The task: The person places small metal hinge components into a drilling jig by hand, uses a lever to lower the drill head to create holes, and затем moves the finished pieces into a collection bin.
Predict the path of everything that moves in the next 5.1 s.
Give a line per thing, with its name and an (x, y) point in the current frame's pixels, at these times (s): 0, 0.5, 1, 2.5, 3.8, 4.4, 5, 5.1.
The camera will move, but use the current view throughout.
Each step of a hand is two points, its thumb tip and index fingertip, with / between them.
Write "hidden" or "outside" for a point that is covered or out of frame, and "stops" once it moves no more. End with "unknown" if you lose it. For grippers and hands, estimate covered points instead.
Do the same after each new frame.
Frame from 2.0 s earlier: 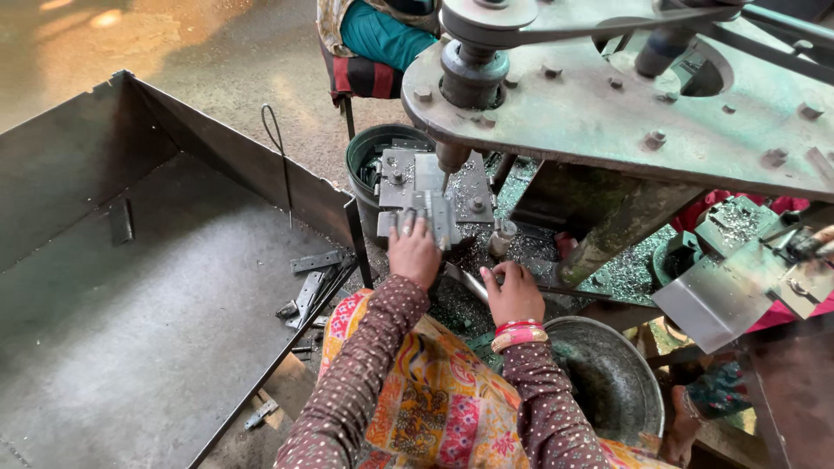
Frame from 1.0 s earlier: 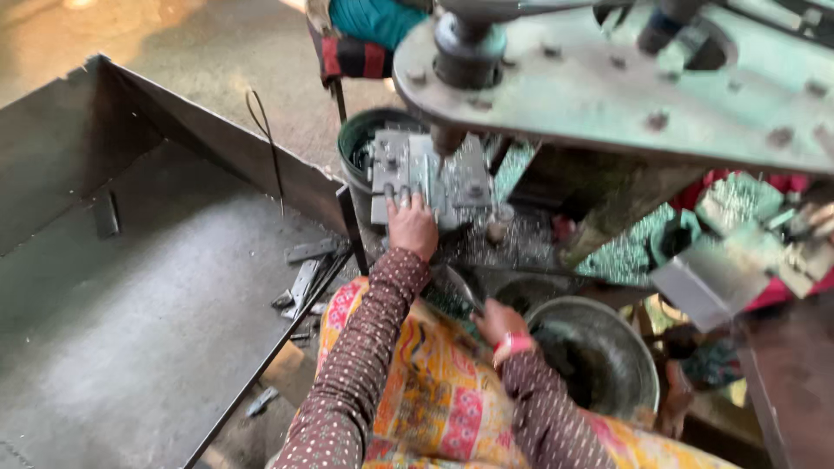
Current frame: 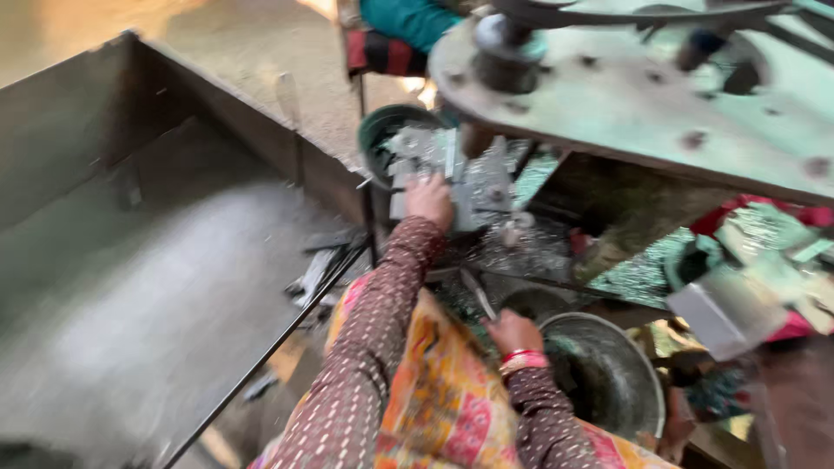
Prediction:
metal drill feed lever: (480, 297) (490, 290) (493, 291) (481, 284) (487, 281) (481, 281) (488, 273) (486, 268)
small steel hinge: (331, 240) (331, 240) (322, 226) (458, 197) (455, 177) (454, 183) (455, 171) (455, 166)
left hand: (449, 202)/(450, 197) (328, 245)/(325, 226) (316, 238)/(314, 229) (452, 223)/(445, 208) (453, 207)/(448, 202) (449, 208)/(442, 202) (454, 207)/(450, 199) (455, 200)/(452, 194)
right hand: (484, 313)/(504, 319) (492, 297)/(510, 297) (496, 300)/(513, 301) (487, 307)/(500, 308) (489, 308)/(505, 307) (487, 304)/(503, 301) (493, 301)/(510, 302) (493, 296)/(512, 295)

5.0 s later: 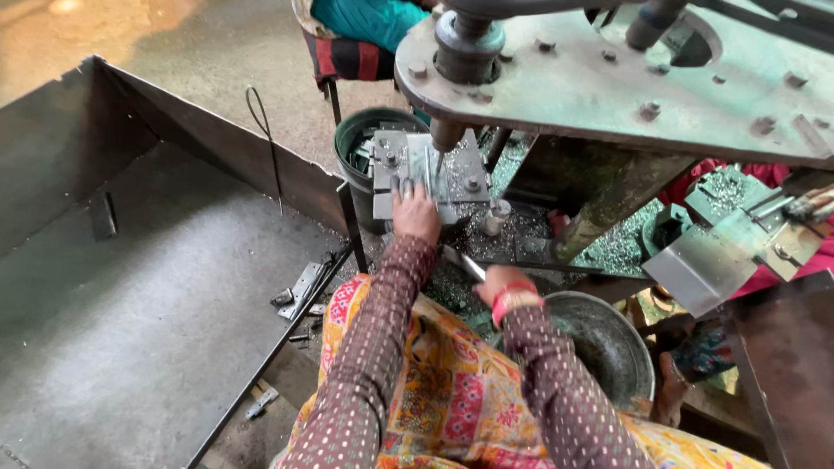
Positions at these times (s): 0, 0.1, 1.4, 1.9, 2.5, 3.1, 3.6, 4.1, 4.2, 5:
metal drill feed lever: (469, 266) (467, 261) (471, 271) (463, 267) (460, 264) (460, 262) (460, 271) (462, 286) (463, 270) (461, 290)
small steel hinge: (424, 169) (423, 165) (441, 228) (393, 194) (430, 196) (425, 191) (423, 189) (425, 195) (423, 186) (417, 165)
left hand: (429, 205)/(424, 198) (429, 198)/(426, 193) (428, 247)/(428, 232) (427, 211)/(412, 196) (433, 222)/(422, 202) (435, 220)/(423, 210) (426, 222)/(419, 214) (430, 221)/(421, 215) (432, 215)/(419, 211) (426, 203)/(422, 198)
right hand: (477, 292)/(494, 292) (477, 288)/(495, 285) (477, 254)/(496, 248) (477, 252)/(500, 244) (462, 286)/(483, 280) (465, 284)/(486, 280) (465, 292)/(479, 287) (468, 305)/(482, 303) (469, 292)/(485, 288) (467, 309)/(483, 308)

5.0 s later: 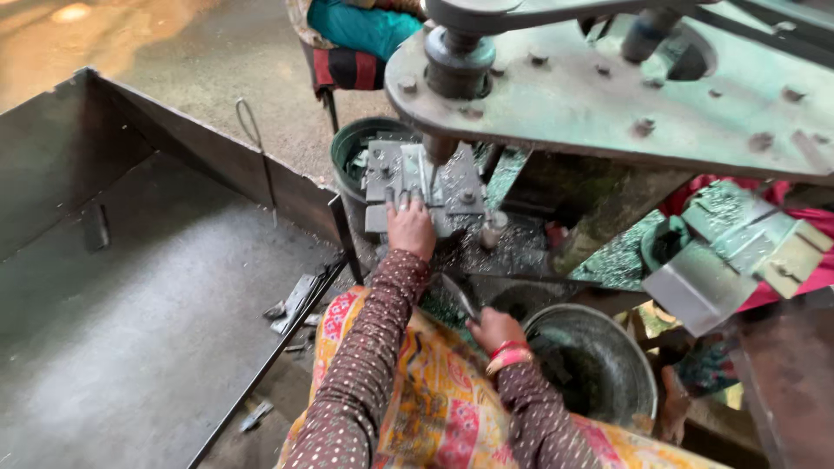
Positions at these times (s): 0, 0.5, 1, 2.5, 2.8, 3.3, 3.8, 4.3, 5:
metal drill feed lever: (463, 300) (471, 303) (479, 294) (475, 290) (471, 285) (472, 284) (471, 274) (469, 273) (473, 294)
small steel hinge: (420, 173) (417, 167) (427, 156) (427, 156) (427, 156) (427, 156) (427, 156) hidden hidden
small steel hinge: (294, 302) (294, 302) (307, 288) (413, 206) (418, 216) (437, 201) (435, 190) (427, 171) (423, 161)
left hand: (428, 211)/(424, 206) (428, 209)/(428, 210) (308, 287)/(301, 279) (408, 232)/(382, 193) (423, 236)/(395, 210) (438, 226)/(428, 210) (429, 219)/(423, 204) (427, 209)/(424, 201) (422, 191)/(422, 186)
right hand: (469, 319)/(486, 318) (479, 323)/(499, 324) (478, 309)/(502, 313) (476, 308)/(496, 311) (471, 307)/(492, 308) (472, 304)/(491, 306) (477, 301)/(496, 298) (476, 300)/(494, 294) (473, 305)/(492, 311)

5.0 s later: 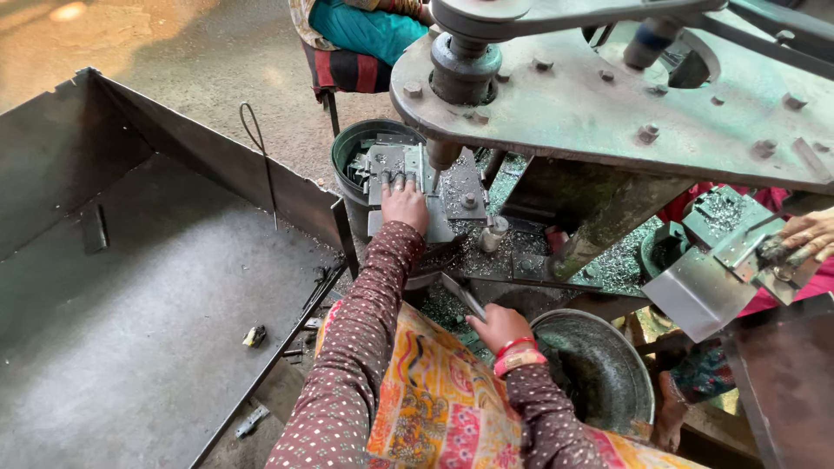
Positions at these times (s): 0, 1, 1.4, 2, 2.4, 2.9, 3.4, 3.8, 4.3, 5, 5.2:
metal drill feed lever: (467, 298) (460, 284) (461, 284) (463, 285) (462, 297) (460, 282) (449, 288) (446, 284) (454, 292) (461, 300) (457, 293)
small steel hinge: (417, 168) (429, 216) (447, 215) (421, 216) (427, 207) (422, 190) (407, 185) (418, 181) (423, 172) stops
left hand: (416, 197)/(416, 192) (423, 250)/(420, 231) (434, 227)/(424, 227) (429, 236)/(407, 216) (434, 239)/(421, 230) (419, 220)/(413, 207) (412, 215)/(408, 213) (413, 217)/(407, 200) (414, 229)/(409, 217) (434, 254)/(427, 231) (425, 214)/(412, 196)
right hand: (467, 309)/(486, 315) (474, 271)/(491, 269) (480, 269)/(496, 265) (477, 275)/(491, 277) (460, 322)/(482, 315) (468, 310)/(480, 306) (455, 315)/(468, 308) (451, 309)/(464, 305) (456, 311)/(468, 310) (464, 321)/(480, 323) (458, 317)/(477, 318)

